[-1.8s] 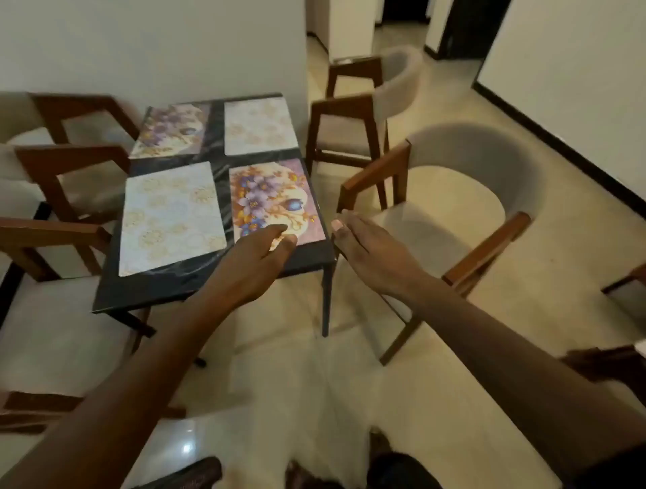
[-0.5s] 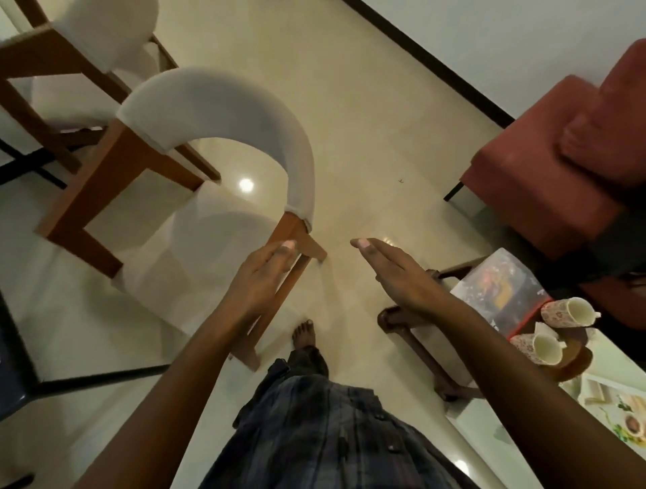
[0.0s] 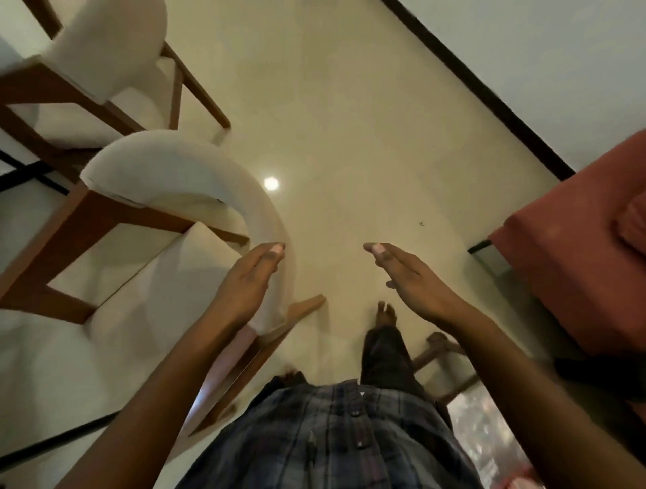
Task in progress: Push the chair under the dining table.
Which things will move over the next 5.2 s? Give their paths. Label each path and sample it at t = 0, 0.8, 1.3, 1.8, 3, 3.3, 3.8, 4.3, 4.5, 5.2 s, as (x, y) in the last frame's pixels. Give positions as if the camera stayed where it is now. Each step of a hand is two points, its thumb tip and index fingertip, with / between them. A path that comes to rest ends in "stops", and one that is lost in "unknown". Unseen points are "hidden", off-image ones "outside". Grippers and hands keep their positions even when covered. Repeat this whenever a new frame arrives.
wooden armchair with beige upholstery: (167, 277) (167, 277) (167, 277) (201, 276) (178, 266) (169, 269) (168, 272) (168, 273) (166, 274) (150, 269)
left hand: (278, 245)/(287, 242) (231, 195)/(225, 200) (191, 210)/(187, 212) (235, 228)/(235, 266) (183, 306)/(184, 328) (154, 321)/(154, 346) (154, 324)/(154, 350) (153, 320)/(156, 345) (150, 321)/(158, 346) (128, 111)/(128, 134)
right hand: (379, 242)/(368, 240) (268, 109)/(255, 121) (158, 122)/(148, 140) (146, 162)/(123, 176) (100, 160)/(82, 156) (91, 162)/(75, 156) (90, 162)/(58, 155) (85, 158)/(65, 149) (97, 155)/(69, 143) (133, 77)/(119, 90)

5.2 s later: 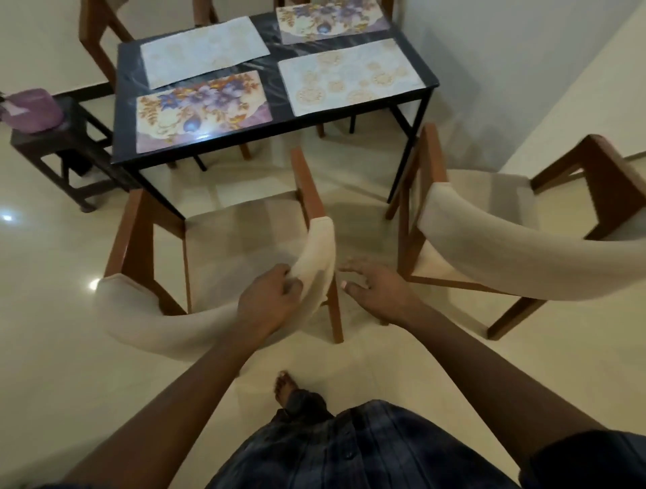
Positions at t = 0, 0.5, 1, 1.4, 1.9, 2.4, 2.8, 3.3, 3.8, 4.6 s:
wooden armchair with beige upholstery: (232, 267) (246, 259) stops
wooden armchair with beige upholstery: (500, 222) (500, 222) (502, 221) (495, 232) (496, 232) (478, 244) (453, 241) (432, 231) (419, 224) (413, 222)
left hand: (297, 277)/(293, 271) (491, 259)/(467, 245) (491, 209)/(441, 191) (470, 202)/(437, 198) (465, 199)/(438, 198) (439, 226)/(413, 225) (413, 237)/(386, 238) (391, 229)/(369, 235) (374, 220)/(353, 227) (368, 213)/(348, 220)
right hand: (345, 283)/(340, 266) (588, 271)/(585, 251) (639, 235)/outside (645, 232)/outside (645, 220)/outside (624, 227)/(632, 222) (583, 207)/(591, 198) (546, 182)/(554, 174) (527, 173)/(535, 165) (518, 170)/(528, 162)

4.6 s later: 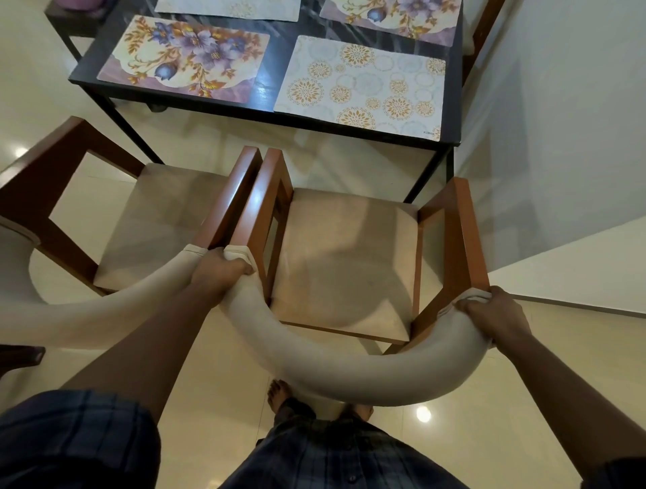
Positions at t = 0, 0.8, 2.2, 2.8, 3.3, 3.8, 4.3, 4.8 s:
left hand: (251, 263)/(235, 258) (245, 268)/(229, 264) (252, 290)/(230, 253) (218, 382)/(221, 348) outside/(63, 465) outside outside outside
right hand: (457, 300)/(482, 294) (453, 299)/(479, 293) (435, 324)/(465, 304) (369, 398)/(383, 363) (164, 474)/(179, 419) outside outside outside

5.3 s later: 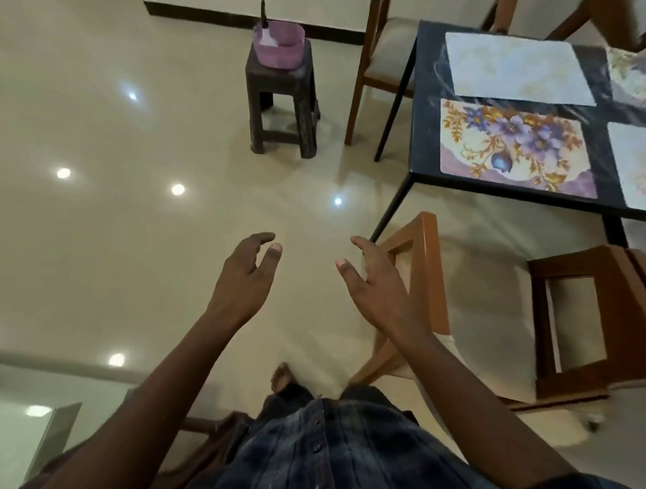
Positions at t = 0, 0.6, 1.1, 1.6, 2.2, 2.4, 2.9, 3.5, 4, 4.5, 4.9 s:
wooden armchair with beige upholstery: (402, 50) (402, 50) (402, 50) (402, 50) (402, 50) (402, 50) (402, 50) (402, 50) (402, 50) (402, 50) (426, 52)
left hand: (275, 242)/(275, 232) (237, 81)/(239, 82) outside/(192, 4) outside outside outside outside outside outside outside outside
right hand: (341, 257)/(352, 234) (288, 100)/(303, 89) (231, 6)/outside outside outside outside outside outside outside outside outside

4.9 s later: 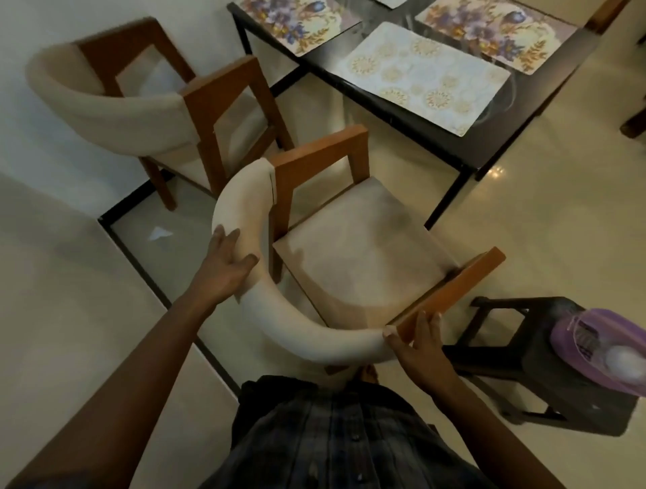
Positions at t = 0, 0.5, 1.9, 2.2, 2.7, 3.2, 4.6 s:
wooden armchair with beige upholstery: (348, 257) (351, 264) (328, 267) (320, 255) (314, 244) (318, 240) (321, 241)
left hand: (255, 254)/(235, 227) (254, 201)/(244, 162) (235, 180)/(229, 174) (218, 178)/(212, 167) (214, 170)/(205, 160) (217, 167)/(208, 159) (208, 170)/(195, 165)
right hand: (388, 327)/(423, 308) (364, 320)/(419, 319) (344, 314)/(371, 327) (330, 297)/(358, 306) (335, 272)/(361, 278) (339, 267)/(363, 274) (343, 264)/(362, 276)

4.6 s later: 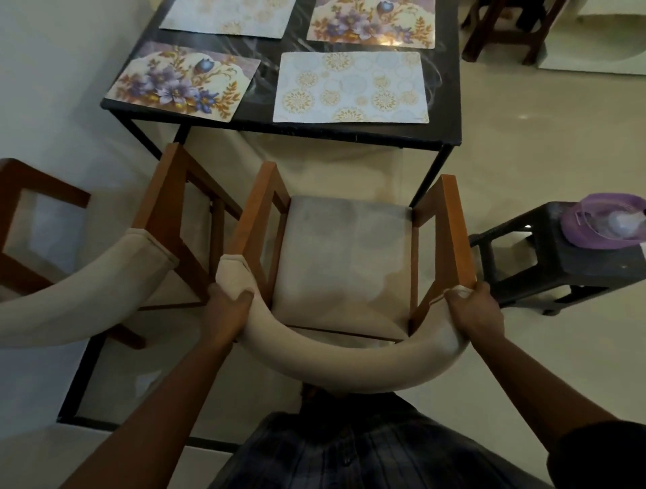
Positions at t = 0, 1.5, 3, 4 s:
wooden armchair with beige upholstery: (111, 252) (111, 252) (147, 262) (171, 274)
left hand: (248, 288)/(221, 291) (104, 295)/(111, 275) outside outside
right hand: (450, 291)/(468, 289) (208, 292)/(232, 273) (113, 248)/(145, 214) (147, 266)/(173, 256)

